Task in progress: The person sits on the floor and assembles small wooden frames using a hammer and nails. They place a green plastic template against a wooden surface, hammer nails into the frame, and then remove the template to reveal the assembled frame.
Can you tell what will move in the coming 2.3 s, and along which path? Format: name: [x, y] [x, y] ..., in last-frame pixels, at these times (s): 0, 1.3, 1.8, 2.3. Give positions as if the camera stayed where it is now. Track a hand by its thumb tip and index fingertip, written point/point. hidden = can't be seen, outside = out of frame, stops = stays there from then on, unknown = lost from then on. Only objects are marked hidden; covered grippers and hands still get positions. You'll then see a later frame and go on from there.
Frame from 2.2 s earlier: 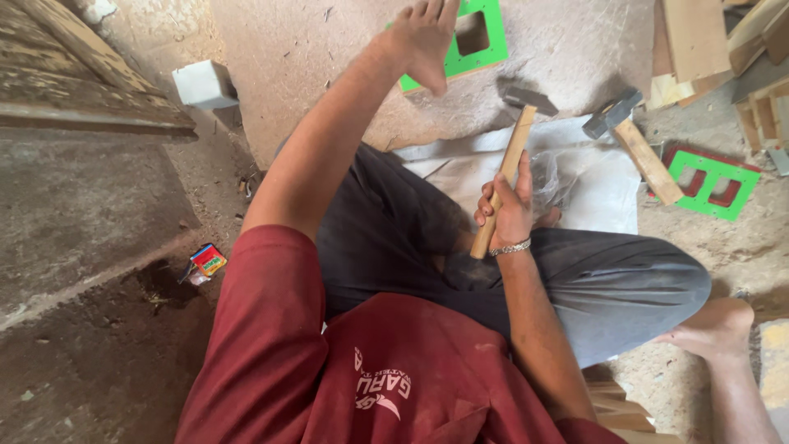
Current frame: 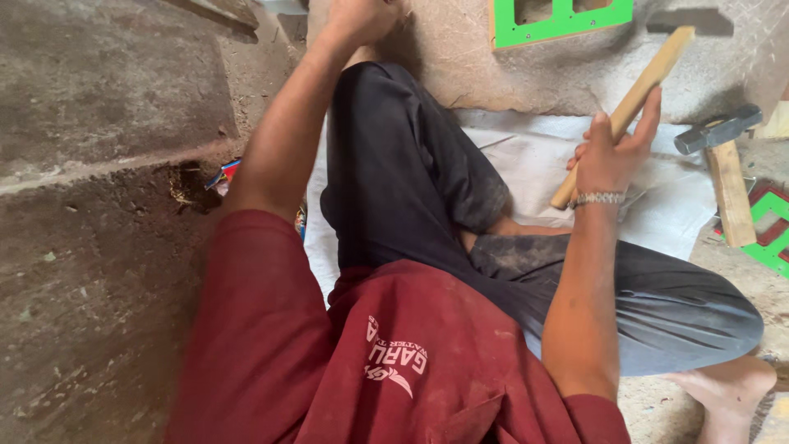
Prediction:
small hammer with long wooden handle: [635, 99] [599, 137] [592, 137] [638, 67]
wooden box with green faceplate attached: [562, 15] hidden hidden outside
right hand: [598, 122]/[657, 93] [579, 157]/[608, 137] [579, 162]/[591, 140] [596, 130]/[646, 90]

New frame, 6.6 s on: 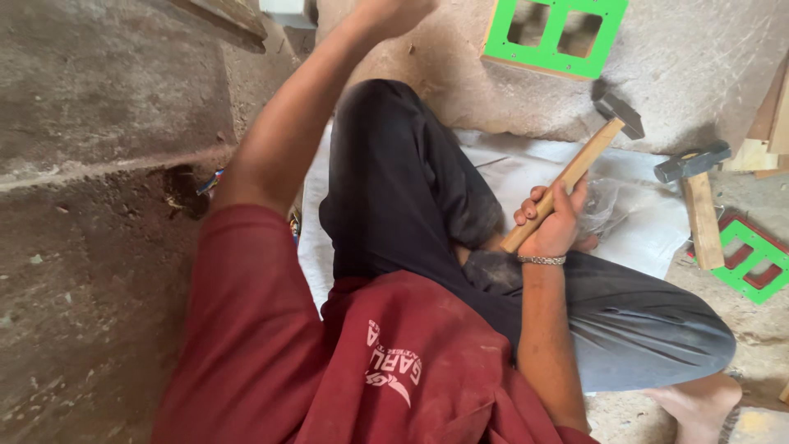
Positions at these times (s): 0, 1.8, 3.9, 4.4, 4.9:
small hammer with long wooden handle: [579, 166] [587, 151] [561, 41] [550, 43] [722, 39]
right hand: [563, 185]/[582, 167] [545, 183]/[589, 158] [529, 93]/[560, 46] [525, 101]/[555, 57] [624, 71]/[714, 30]

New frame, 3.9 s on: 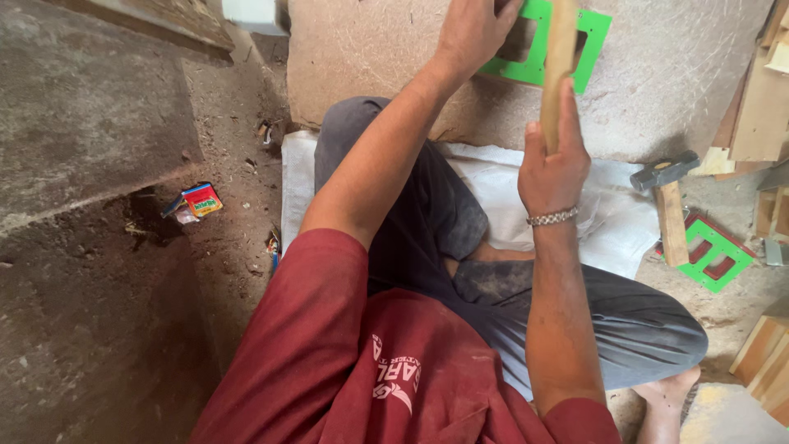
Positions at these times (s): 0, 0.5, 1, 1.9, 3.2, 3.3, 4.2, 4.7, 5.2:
small hammer with long wooden handle: [560, 55] [547, 55] [727, 76] [605, 53] [549, 123] [569, 127] [565, 136] stops
wooden box with green faceplate attached: hidden [544, 45] [541, 45] hidden [597, 87] [613, 123] [753, 304] [752, 259] hidden
right hand: [536, 122]/[572, 77] [529, 128]/[563, 85] [648, 124]/[741, 92] [561, 118]/[607, 82] [572, 190]/[623, 179] [597, 204]/[643, 187] [787, 325]/outside outside unknown

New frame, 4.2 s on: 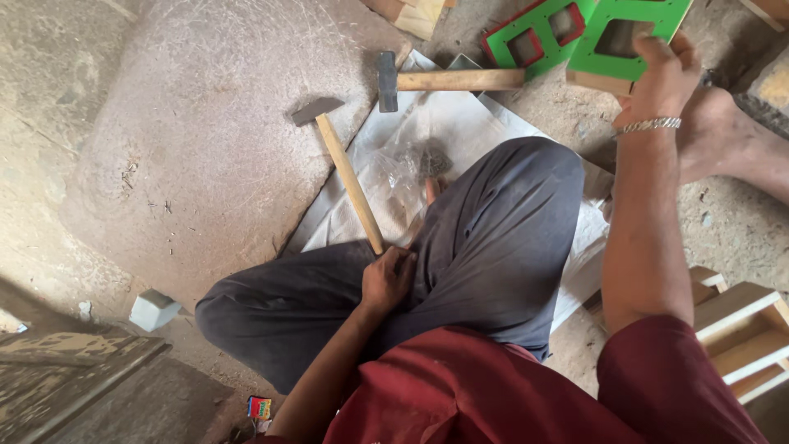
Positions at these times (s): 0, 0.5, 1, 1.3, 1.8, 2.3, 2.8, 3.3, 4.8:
small hammer with long wooden handle: [345, 173] [345, 173] [345, 173] [345, 173] [345, 173] [345, 173] [345, 173] [345, 173] [370, 220]
wooden box with green faceplate attached: [626, 39] outside hidden hidden hidden hidden hidden hidden hidden
open wooden box frame: [743, 335] [743, 335] [743, 335] [743, 335] [743, 335] [707, 322] [395, 246] [225, 280] [213, 256]
left hand: [413, 257]/[406, 257] [412, 253]/[404, 254] [415, 253]/[409, 255] [418, 257]/[413, 258] [422, 259]/[419, 259] [425, 285]/[420, 283] [364, 332]/[313, 277] [254, 300]/[199, 275] [233, 268]/[188, 260]
right hand: [644, 33]/[663, 16] outside unknown

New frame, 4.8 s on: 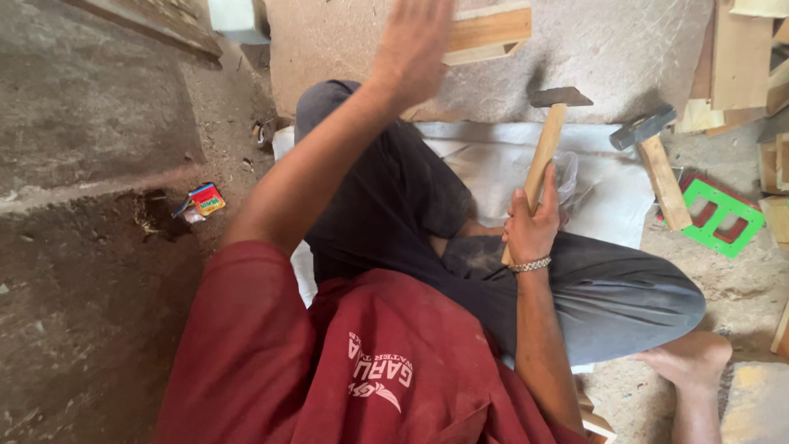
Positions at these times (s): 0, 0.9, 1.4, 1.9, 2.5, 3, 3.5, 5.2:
small hammer with long wooden handle: [540, 160] [515, 91] [576, 147] [583, 135] stops
open wooden box frame: [481, 35] [512, 42] [509, 70] [548, 45] [547, 45] [524, 44] [500, 54] [487, 63]
green plastic faceplate with two openings: [718, 218] [718, 218] [718, 218] [718, 218] [738, 219] [746, 242] [740, 187] [488, 55]
left hand: [444, 58]/[442, 1] [469, 59]/[471, 23] [463, 54]/[452, 60] [505, 93]/[519, 69] [511, 92]/[522, 73] [499, 94]/[509, 77] [491, 62]/[481, 39] unknown
right hand: [517, 189]/[551, 159] [493, 157]/[527, 118] [569, 159]/[599, 140] [758, 218]/[767, 220] [741, 228]/[750, 236] [750, 232]/[759, 246] [721, 197]/[734, 200] [529, 65]/[539, 61]

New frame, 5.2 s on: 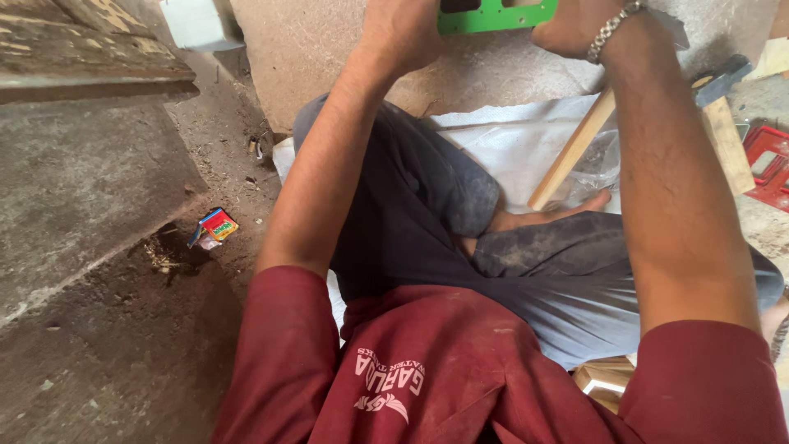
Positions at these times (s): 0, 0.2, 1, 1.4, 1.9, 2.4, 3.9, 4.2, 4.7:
open wooden box frame: [493, 27] [495, 28] [505, 29] outside stops
green plastic faceplate with two openings: [493, 12] [495, 11] [504, 11] outside stops
clear plastic bag of nails: [594, 160] [594, 160] [594, 160] [594, 160] [602, 155] [595, 144] [621, 139] [611, 134] [613, 137]
right hand: [545, 24]/[557, 15] [535, 42]/[567, 29] [517, 46]/[541, 12] [529, 178]/[582, 138] [517, 206]/[554, 177] [489, 217]/[537, 176] [489, 202]/[525, 158] [486, 202]/[519, 159] [486, 206]/[521, 163]

